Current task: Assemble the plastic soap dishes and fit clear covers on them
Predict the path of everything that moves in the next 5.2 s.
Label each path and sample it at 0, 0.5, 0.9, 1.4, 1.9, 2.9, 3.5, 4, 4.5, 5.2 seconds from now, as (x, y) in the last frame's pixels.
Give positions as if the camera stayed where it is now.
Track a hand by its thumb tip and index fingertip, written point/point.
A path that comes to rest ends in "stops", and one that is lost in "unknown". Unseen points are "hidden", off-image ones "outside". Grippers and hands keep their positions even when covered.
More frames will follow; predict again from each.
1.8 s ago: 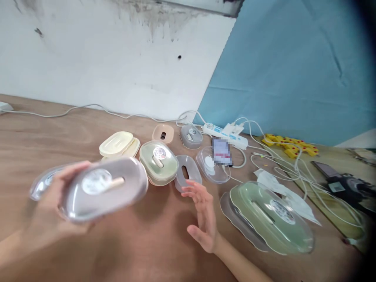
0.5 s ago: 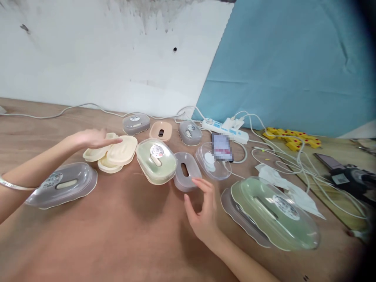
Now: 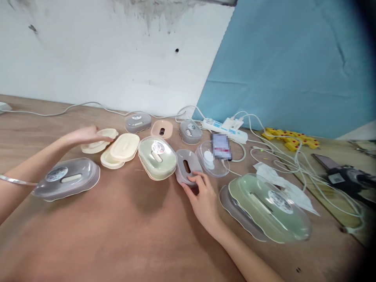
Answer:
cream soap dish base: (123, 181) (155, 241) (164, 221) hidden hidden hidden hidden hidden hidden hidden
gray slotted soap dish shell: (189, 168) (208, 186) (163, 217) (151, 208) (150, 205) (151, 206) (150, 206) (152, 208) (152, 210) (151, 211)
clear cover with sticker: (213, 159) (213, 159) (213, 159) (213, 159) (213, 159) (205, 167) (181, 209) (156, 206) (153, 207) (152, 208)
right hand: (185, 183)/(188, 182) (201, 225)/(204, 212) (190, 246)/(185, 230) (172, 232)/(166, 223) (175, 225)/(170, 208) (213, 179)/(207, 175) (189, 190)/(191, 192) (172, 194)/(171, 191) (157, 242)/(152, 205) (158, 237)/(149, 213)

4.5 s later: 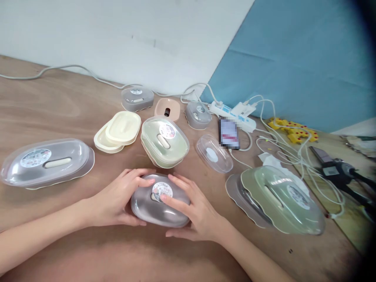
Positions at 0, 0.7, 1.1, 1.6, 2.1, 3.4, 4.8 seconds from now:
gray slotted soap dish shell: (160, 202) (159, 203) (222, 147) (203, 99) (199, 100) (204, 109) (204, 109)
clear cover with sticker: (160, 197) (159, 199) (245, 135) (204, 92) (201, 92) (206, 97) hidden
green soap dish with clear cover: (283, 200) (283, 200) (283, 200) hidden hidden (270, 108) (213, 97)
left hand: (145, 220)/(156, 182) (144, 223)/(154, 183) (144, 215)/(153, 177) (140, 207)/(152, 195) (141, 205)/(152, 196) (142, 203)/(152, 197) (127, 146)/(122, 136)
right hand: (166, 234)/(161, 197) (166, 229)/(157, 206) (220, 180)/(256, 133) (199, 104)/(211, 89) (202, 102)/(217, 85) (274, 108)/(283, 96) (201, 169)/(206, 152)

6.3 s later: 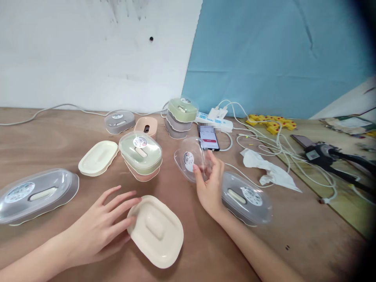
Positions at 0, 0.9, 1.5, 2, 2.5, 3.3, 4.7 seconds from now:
cream soap dish base: (155, 230) (156, 228) (149, 217) (148, 217) (149, 217) hidden hidden
pink slotted soap dish shell: (146, 127) (146, 127) (145, 126) (156, 127) (174, 98) (151, 217) (174, 204)
gray slotted soap dish shell: hidden hidden hidden hidden (157, 106) (116, 217) (149, 225)
clear cover with sticker: (193, 159) (181, 159) stops
left hand: (126, 223)/(140, 218) (131, 233)/(150, 217) (129, 225)/(132, 219) (129, 225)/(133, 218) (131, 225)/(135, 216) (135, 233)/(140, 186) (133, 237)/(150, 211)
right hand: (196, 166)/(207, 150) (183, 153)/(186, 137) (152, 143)/(146, 132) (159, 143)/(155, 132) (169, 128)/(173, 107) (192, 224)/(159, 205) (181, 254)/(191, 209)

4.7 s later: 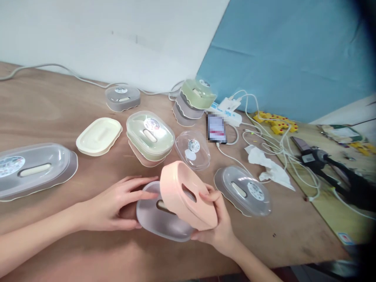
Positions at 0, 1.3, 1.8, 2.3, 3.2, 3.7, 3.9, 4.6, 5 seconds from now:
cream soap dish base: (99, 136) (99, 136) (99, 136) (99, 136) (114, 169) (136, 160) (148, 151) hidden hidden
pink slotted soap dish shell: (188, 195) (150, 201) (144, 211) (162, 192) (166, 187) (166, 193) (172, 181) (137, 166) (137, 167)
gray slotted soap dish shell: (163, 214) (149, 226) (181, 201) stops
right hand: (193, 242)/(202, 200) (154, 243)/(173, 197) (157, 254)/(166, 201) (175, 214)/(179, 189) (180, 208)/(182, 185) (184, 212)/(182, 188) (184, 202)/(187, 180) (157, 183)/(156, 166) (178, 155)/(182, 139)

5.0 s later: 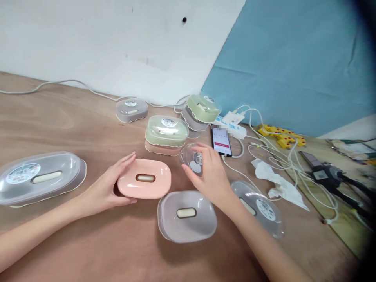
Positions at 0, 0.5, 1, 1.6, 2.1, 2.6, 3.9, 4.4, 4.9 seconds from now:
pink slotted soap dish shell: (145, 179) (148, 176) (146, 178) (147, 178) (147, 177) (145, 176) (145, 178) (136, 158) (137, 157)
clear cover with sticker: (194, 158) (198, 157) (196, 159) (199, 157) (182, 160) (149, 168) (145, 174) (136, 154) (136, 153)
left hand: (134, 194)/(137, 156) (140, 189)/(139, 156) (139, 191)/(139, 158) (140, 194)/(139, 159) (139, 191)/(138, 157) (139, 190)/(128, 148) (139, 191)/(138, 155) (127, 175)/(142, 158) (135, 210)/(163, 209)
right hand: (184, 167)/(189, 152) (188, 170)/(204, 145) (187, 172)/(196, 153) (194, 163)/(206, 148) (178, 179)/(190, 149) (161, 189)/(155, 160) (153, 200)/(143, 167) (193, 172)/(197, 149) (203, 173)/(203, 162)

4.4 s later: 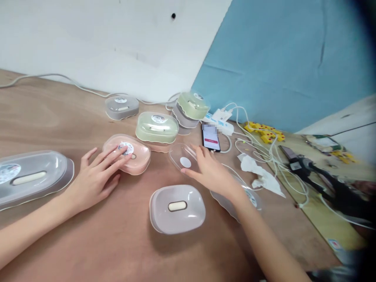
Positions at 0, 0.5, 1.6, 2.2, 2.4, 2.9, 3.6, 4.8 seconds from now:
gray slotted soap dish shell: (177, 208) (177, 208) (163, 195) (161, 196) (161, 196) (161, 197) (163, 198) (168, 210)
clear cover with sticker: (186, 161) (186, 167) (164, 194) (162, 194) (162, 194) (161, 195) (164, 195) hidden
gray soap dish with clear cover: (240, 201) (240, 201) (240, 201) (240, 201) (240, 201) (240, 201) (237, 198) (170, 193)
left hand: (117, 172)/(133, 155) (126, 206)/(154, 203) (136, 204)/(145, 185) (134, 205)/(147, 182) (134, 205)/(147, 183) (133, 206)/(147, 184) (134, 204)/(145, 180) (125, 214)/(128, 175)
right hand: (184, 167)/(188, 144) (193, 168)/(193, 157) (173, 216)/(162, 206) (171, 216)/(159, 210) (171, 217)/(159, 212) (168, 221)/(156, 210) (238, 214)/(242, 183) (190, 234)/(203, 173)

